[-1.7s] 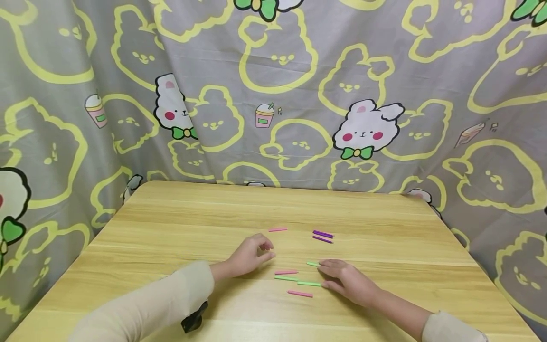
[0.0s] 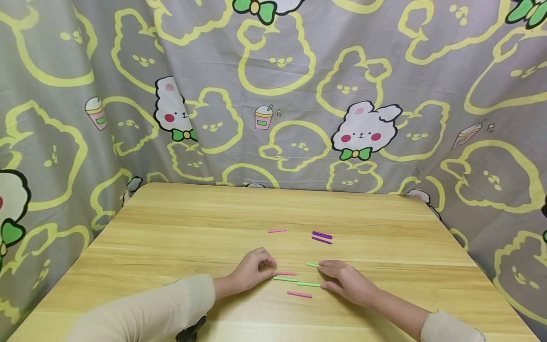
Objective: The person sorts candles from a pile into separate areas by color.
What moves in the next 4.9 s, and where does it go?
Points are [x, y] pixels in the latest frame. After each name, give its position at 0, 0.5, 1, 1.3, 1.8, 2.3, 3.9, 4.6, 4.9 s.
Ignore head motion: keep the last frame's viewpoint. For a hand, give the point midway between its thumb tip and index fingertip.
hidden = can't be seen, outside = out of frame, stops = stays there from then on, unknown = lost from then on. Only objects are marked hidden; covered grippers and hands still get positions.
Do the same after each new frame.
pink candle: [285, 274] [285, 274] [285, 273] [285, 272] [284, 270] [280, 259] [276, 235] stops
left hand: [277, 274] [278, 275] [276, 275] [276, 274] [276, 272] [272, 262] [270, 238] stops

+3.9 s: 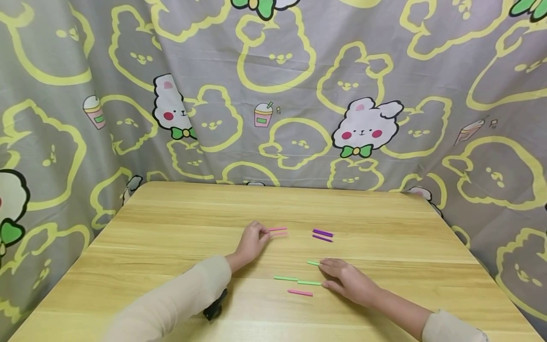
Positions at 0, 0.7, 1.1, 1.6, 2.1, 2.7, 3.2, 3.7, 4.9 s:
left hand: [271, 237] [271, 236] [273, 236] [272, 236] [270, 235] [270, 232] [277, 249] [280, 267] [290, 294]

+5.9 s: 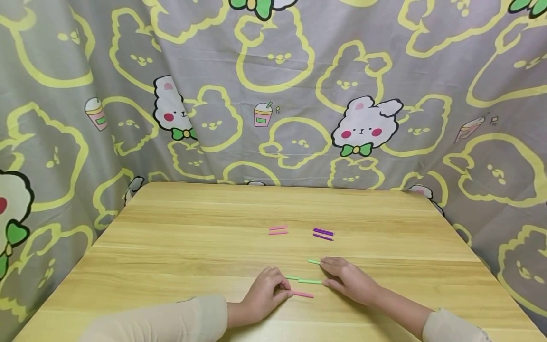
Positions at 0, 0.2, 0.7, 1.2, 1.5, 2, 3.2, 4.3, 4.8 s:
pink candle: [301, 294] [301, 294] [299, 296] [298, 297] [296, 297] [297, 298] [290, 267] [276, 240] [276, 238]
left hand: [291, 296] [290, 297] [290, 299] [288, 300] [287, 299] [286, 299] [280, 270] [269, 243] [270, 240]

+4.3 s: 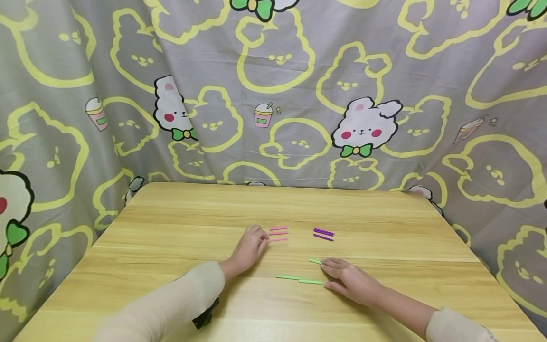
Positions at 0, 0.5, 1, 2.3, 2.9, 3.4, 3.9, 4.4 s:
left hand: [269, 244] [270, 240] [272, 241] [273, 253] [277, 272] [278, 280] [278, 281] [271, 276]

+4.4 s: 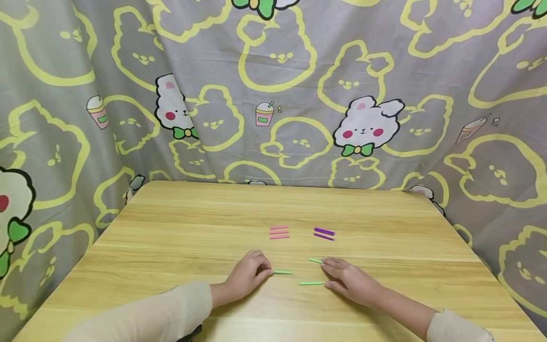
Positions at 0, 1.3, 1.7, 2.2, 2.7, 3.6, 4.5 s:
green candle: [283, 273] [270, 271] stops
left hand: [271, 275] [260, 275] [260, 274] [276, 276] [296, 283] [304, 289] [304, 289]

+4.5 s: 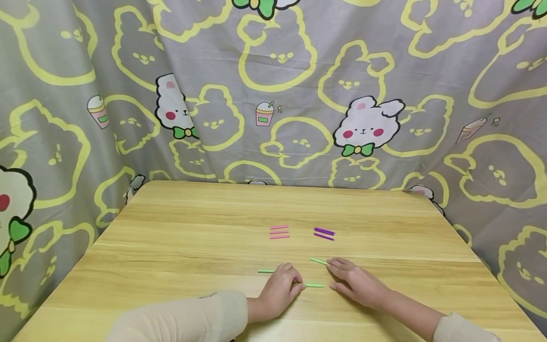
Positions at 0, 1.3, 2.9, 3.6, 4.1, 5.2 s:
green candle: [312, 286] [294, 283] [268, 282] stops
left hand: [303, 289] [284, 286] [260, 286] [260, 285] [260, 279] [258, 281]

